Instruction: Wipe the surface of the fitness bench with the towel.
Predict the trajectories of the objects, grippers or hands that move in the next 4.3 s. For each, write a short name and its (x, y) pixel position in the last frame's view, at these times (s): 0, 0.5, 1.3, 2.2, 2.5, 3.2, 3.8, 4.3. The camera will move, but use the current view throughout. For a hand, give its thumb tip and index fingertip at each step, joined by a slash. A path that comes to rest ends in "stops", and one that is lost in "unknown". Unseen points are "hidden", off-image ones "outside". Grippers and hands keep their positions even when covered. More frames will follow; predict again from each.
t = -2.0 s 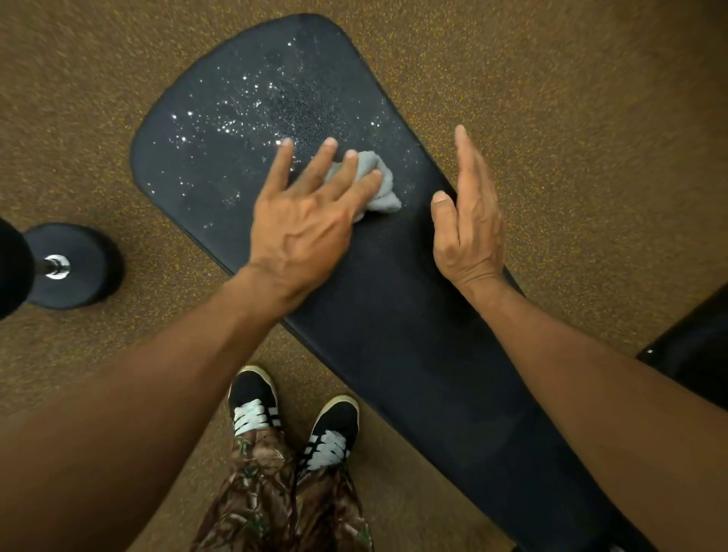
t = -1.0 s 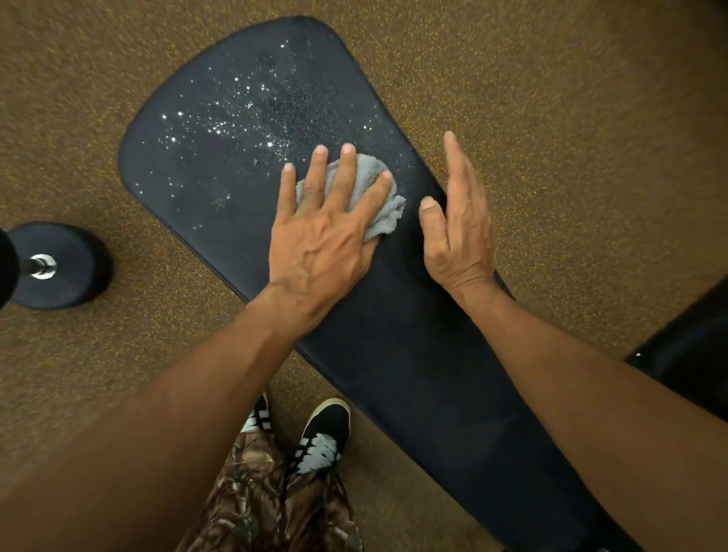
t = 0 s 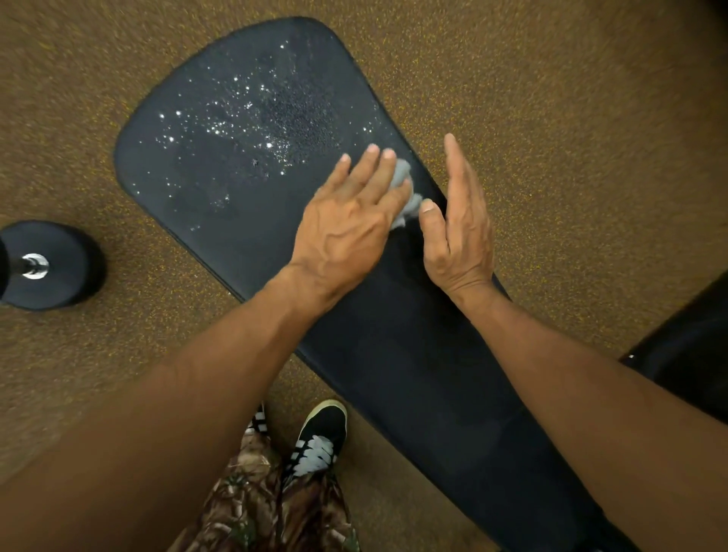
light blue-gray towel: (384, 193) (378, 198) (387, 163) (393, 141) (384, 158) (405, 146) (358, 111) (376, 134)
left hand: (379, 209)/(390, 177) (374, 211)/(390, 179) (389, 179)/(397, 145) (402, 150)/(409, 121) (374, 171)/(389, 145) (423, 157)/(424, 130) (336, 66)/(373, 78) (356, 77)/(373, 100)
right hand: (428, 196)/(455, 141) (428, 196)/(454, 142) (427, 194)/(458, 141) (421, 192)/(460, 142) (422, 191)/(464, 141) (420, 190)/(462, 141) (428, 173)/(438, 143) (408, 141)/(405, 125)

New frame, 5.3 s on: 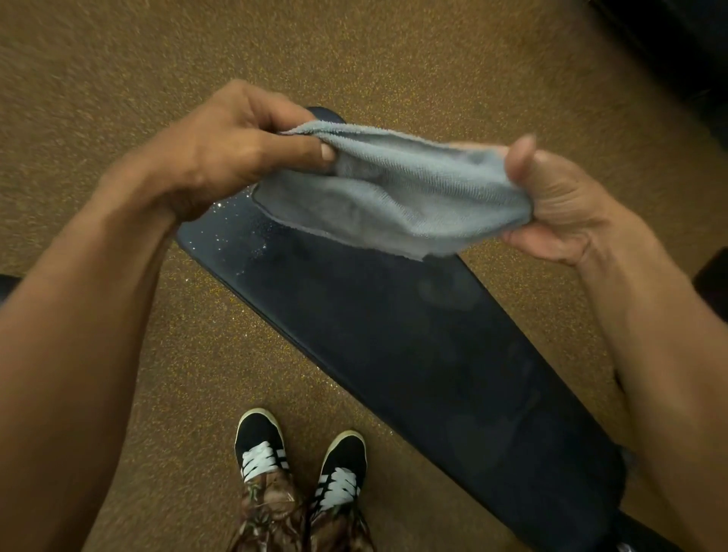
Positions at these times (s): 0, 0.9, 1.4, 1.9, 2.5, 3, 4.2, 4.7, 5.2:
light blue-gray towel: (396, 191) (386, 221) (368, 239) (374, 215) (372, 213) (373, 257) (342, 147) (344, 144) (352, 170)
left hand: (340, 163)/(342, 167) (299, 166)/(278, 134) (323, 245)/(315, 239) (277, 174)/(294, 185) (423, 206)/(426, 245) (360, 207)/(344, 207) (340, 236)/(302, 186) stops
right hand: (475, 160)/(425, 172) (473, 180)/(476, 171) (452, 210)/(443, 181) (463, 197)/(456, 189) (375, 202)/(363, 224) (400, 213)/(364, 217) (353, 171)/(339, 129) (347, 177)/(336, 133) (352, 211)/(332, 162)

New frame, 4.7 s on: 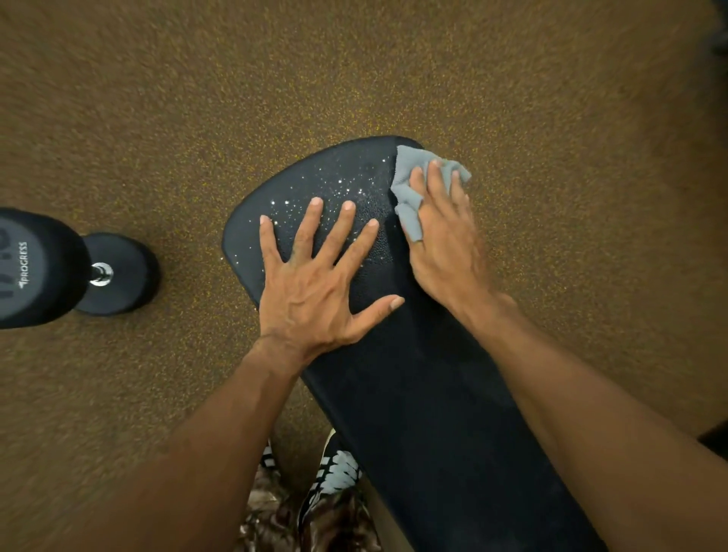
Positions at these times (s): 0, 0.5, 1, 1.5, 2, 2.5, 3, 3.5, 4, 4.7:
light blue-gray towel: (425, 188) (426, 219) (428, 227) (431, 233) (426, 229) (412, 217) (405, 224) (385, 250) (387, 263) (351, 240)
left hand: (398, 295)/(368, 224) (400, 297)/(367, 225) (400, 301)/(365, 225) (401, 304)/(363, 225) (401, 305)/(360, 223) (396, 305)/(347, 215) (394, 303)/(347, 213) (387, 301)/(340, 212) (367, 277)/(334, 208) (323, 300)/(308, 231)
right hand: (418, 223)/(420, 173) (412, 260)/(407, 204) (422, 269)/(404, 217) (415, 259)/(408, 219) (407, 256)/(414, 215) (382, 240)/(397, 201) (380, 243)/(390, 206) (368, 286)/(373, 241) (376, 290)/(372, 247) (327, 263)/(343, 222)

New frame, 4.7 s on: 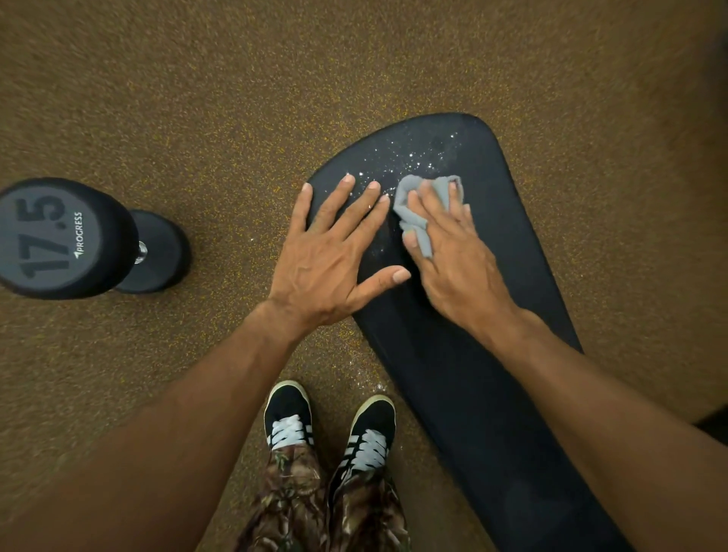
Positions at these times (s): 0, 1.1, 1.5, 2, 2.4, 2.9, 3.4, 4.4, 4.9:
light blue-gray towel: (427, 211) (432, 250) (421, 257) (417, 255) (400, 264) (397, 265) (393, 260) (363, 278) (335, 270)
left hand: (407, 266)/(380, 202) (393, 272)/(372, 203) (379, 263)/(369, 205) (383, 288)/(357, 216) (366, 275)/(354, 225) (351, 278)/(343, 238) (349, 286)/(342, 237) (332, 280)/(341, 237) (314, 211)/(301, 225)
right hand: (406, 232)/(415, 195) (422, 260)/(426, 217) (413, 271)/(413, 226) (408, 267)/(413, 221) (393, 287)/(394, 235) (391, 277)/(393, 232) (387, 258)/(390, 214) (358, 229)/(346, 249) (357, 228)/(339, 234)

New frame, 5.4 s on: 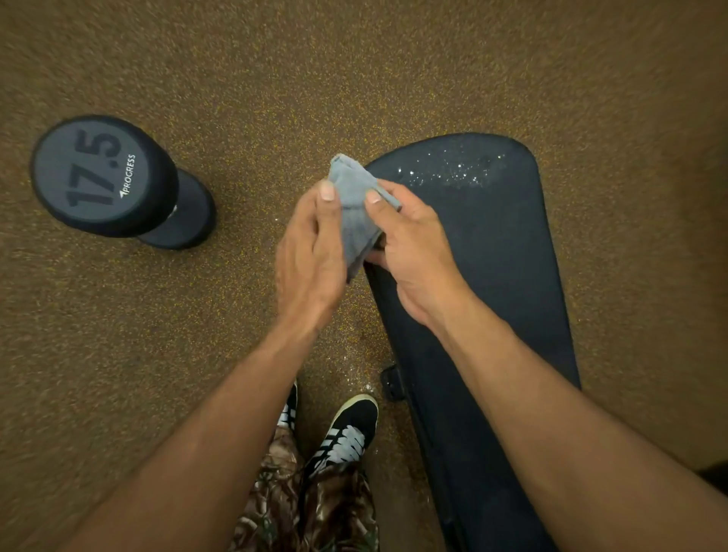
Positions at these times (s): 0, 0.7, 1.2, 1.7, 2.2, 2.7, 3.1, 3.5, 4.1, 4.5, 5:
light blue-gray towel: (356, 213) (366, 194) (368, 205) (376, 198) (375, 194) (392, 180) (396, 176) (403, 180) (427, 170) (447, 164) (457, 163)
left hand: (326, 184)/(343, 189) (380, 199)/(363, 156) (379, 219)/(384, 183) (386, 218)/(390, 180) (403, 199)/(397, 160) (423, 181)/(415, 145) (422, 178)/(423, 142) (434, 188)/(434, 152) (448, 193)/(458, 162) (461, 186)/(479, 153) (460, 190)/(482, 161)
right hand: (368, 197)/(353, 187) (447, 234)/(463, 216) (455, 245)/(472, 232) (452, 245)/(471, 232) (453, 246)/(471, 231) (454, 244)/(472, 231) (453, 245)/(472, 230) (450, 248)/(473, 225) (446, 245)/(494, 204) (444, 244)/(495, 204) (446, 243)/(499, 209)

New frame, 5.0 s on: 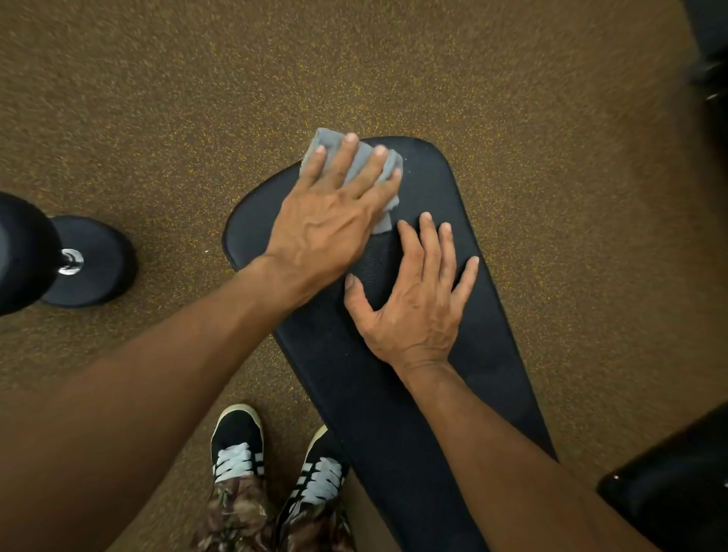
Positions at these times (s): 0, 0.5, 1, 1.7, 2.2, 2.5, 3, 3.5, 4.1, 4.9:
light blue-gray towel: (355, 176) (353, 185) (361, 168) (384, 169) (395, 160) (423, 163) (445, 172) (433, 167) (428, 170) (355, 281)
left hand: (363, 207)/(384, 169) (352, 215)/(379, 182) (366, 179)/(384, 141) (383, 190)/(412, 163) (397, 162)/(423, 138) (444, 186)/(459, 165) (489, 189)/(478, 180) (432, 184)/(457, 167) (435, 210)/(442, 198) (325, 165)/(371, 212)
right hand: (354, 272)/(411, 221) (354, 272)/(409, 222) (353, 272)/(407, 223) (354, 274)/(406, 227) (353, 274)/(404, 228) (354, 274)/(406, 228) (353, 275)/(403, 228) (354, 274)/(405, 228) (358, 277)/(405, 230) (370, 258)/(367, 245)

